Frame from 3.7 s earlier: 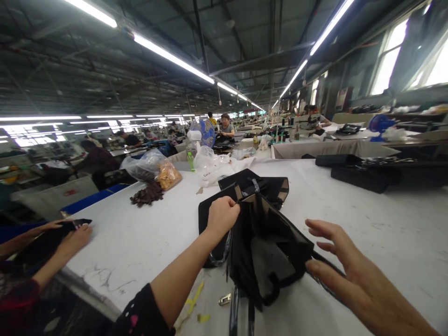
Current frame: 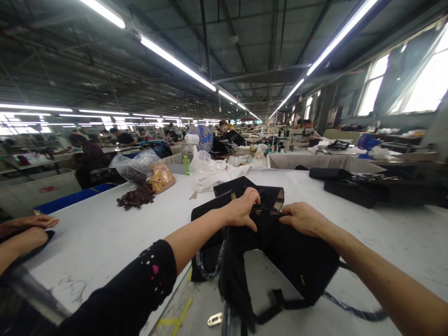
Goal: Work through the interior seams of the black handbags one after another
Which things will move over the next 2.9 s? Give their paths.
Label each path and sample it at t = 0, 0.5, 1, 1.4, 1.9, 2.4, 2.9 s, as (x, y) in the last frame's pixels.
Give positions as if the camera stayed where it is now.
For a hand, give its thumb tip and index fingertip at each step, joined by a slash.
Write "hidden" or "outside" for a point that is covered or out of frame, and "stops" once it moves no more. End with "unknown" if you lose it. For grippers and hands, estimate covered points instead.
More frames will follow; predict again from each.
left hand: (260, 232)/(261, 206) (266, 218)/(262, 217) (265, 212)/(260, 212) (264, 211)/(260, 212) (262, 210)/(260, 211) (260, 218)/(259, 205) (252, 219)/(251, 214)
right hand: (279, 218)/(282, 223) (284, 221)/(288, 227) (283, 221)/(288, 227) (283, 221)/(284, 223) (281, 220)/(283, 223) (270, 212)/(266, 213) (268, 213)/(260, 209)

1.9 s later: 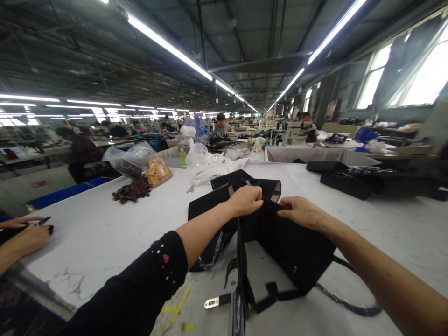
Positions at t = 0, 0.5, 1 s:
black handbag: (281, 250) (277, 249) (273, 244)
left hand: (260, 201)/(258, 203) (257, 209)/(257, 197) (250, 211)/(248, 206)
right hand: (279, 212)/(281, 214) (268, 203)/(264, 204) (266, 204)/(258, 201)

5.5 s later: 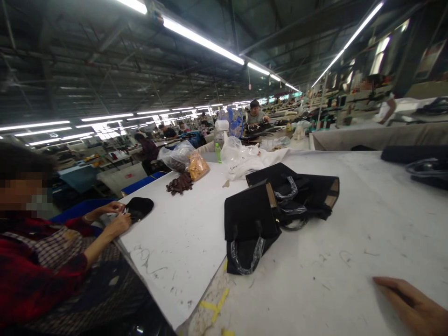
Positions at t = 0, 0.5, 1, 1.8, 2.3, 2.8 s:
black handbag: (250, 222) (251, 218) (238, 203) (235, 180) (245, 196) (244, 200)

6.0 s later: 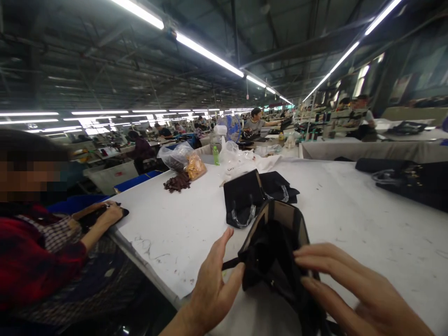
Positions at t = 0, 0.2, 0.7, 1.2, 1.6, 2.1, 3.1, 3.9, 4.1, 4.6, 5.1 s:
black handbag: (280, 257) (294, 257) (289, 261) (269, 261) (270, 261) (271, 262) (277, 247) (279, 248) (285, 254) (299, 264) (297, 263)
left hand: (235, 262)/(228, 229) (253, 255)/(250, 232) (243, 245)/(253, 241) (239, 232)/(243, 223) (245, 228)/(248, 222) (245, 228)/(249, 223) (252, 223)/(256, 220) (255, 226)/(259, 226) (264, 237)/(260, 238) (272, 217)/(271, 221) (273, 221)/(278, 215)
right hand: (308, 281)/(294, 269) (275, 251)/(276, 248) (276, 254)/(281, 262) (253, 224)/(257, 232) (253, 219)/(257, 225) (253, 217)/(259, 224) (277, 205)/(276, 208) (276, 204)/(272, 202) (277, 209)/(276, 210) (290, 214)/(286, 209) (288, 210)/(290, 213)

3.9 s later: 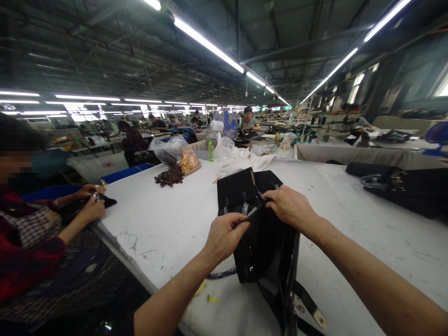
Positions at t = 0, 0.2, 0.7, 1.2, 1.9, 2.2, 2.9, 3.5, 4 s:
black handbag: (269, 247) (275, 253) (288, 263) (285, 262) (274, 261) (276, 261) (278, 259) (282, 257) (282, 250)
left hand: (247, 224)/(251, 225) (255, 236)/(250, 237) (264, 216)/(263, 219) (265, 219)/(271, 214) (260, 223)/(271, 215) (269, 213)/(263, 211) (270, 213)/(268, 213) (274, 211)/(269, 213) (246, 207)/(241, 215)
right hand: (269, 203)/(265, 201) (270, 207)/(269, 209) (282, 213)/(278, 208) (281, 209)/(282, 213) (274, 208)/(278, 211) (278, 209)/(275, 208) (283, 207)/(278, 205) (285, 205)/(278, 204) (318, 219)/(313, 216)

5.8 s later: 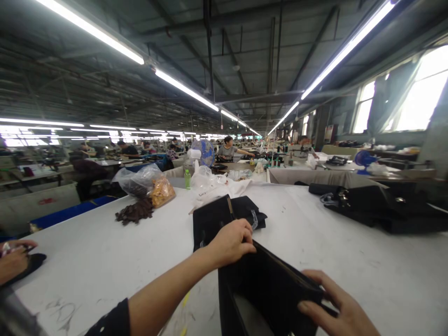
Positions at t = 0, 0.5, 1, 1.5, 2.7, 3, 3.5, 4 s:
black handbag: (266, 289) (267, 295) (266, 294) (265, 294) (287, 306) (289, 306) (289, 304) (287, 303)
left hand: (255, 251)/(250, 249) (255, 241)/(250, 243) (254, 236)/(249, 239) (254, 236)/(249, 239) (254, 263)/(251, 238) (258, 253)/(257, 247) (258, 245)/(252, 247) (253, 253)/(248, 240)
right hand: (303, 298)/(299, 278) (306, 269)/(304, 261) (300, 256)/(299, 251) (297, 251)/(299, 253) (283, 251)/(287, 263) (283, 251)/(287, 262) (283, 253)/(284, 263) (259, 245)/(259, 249)

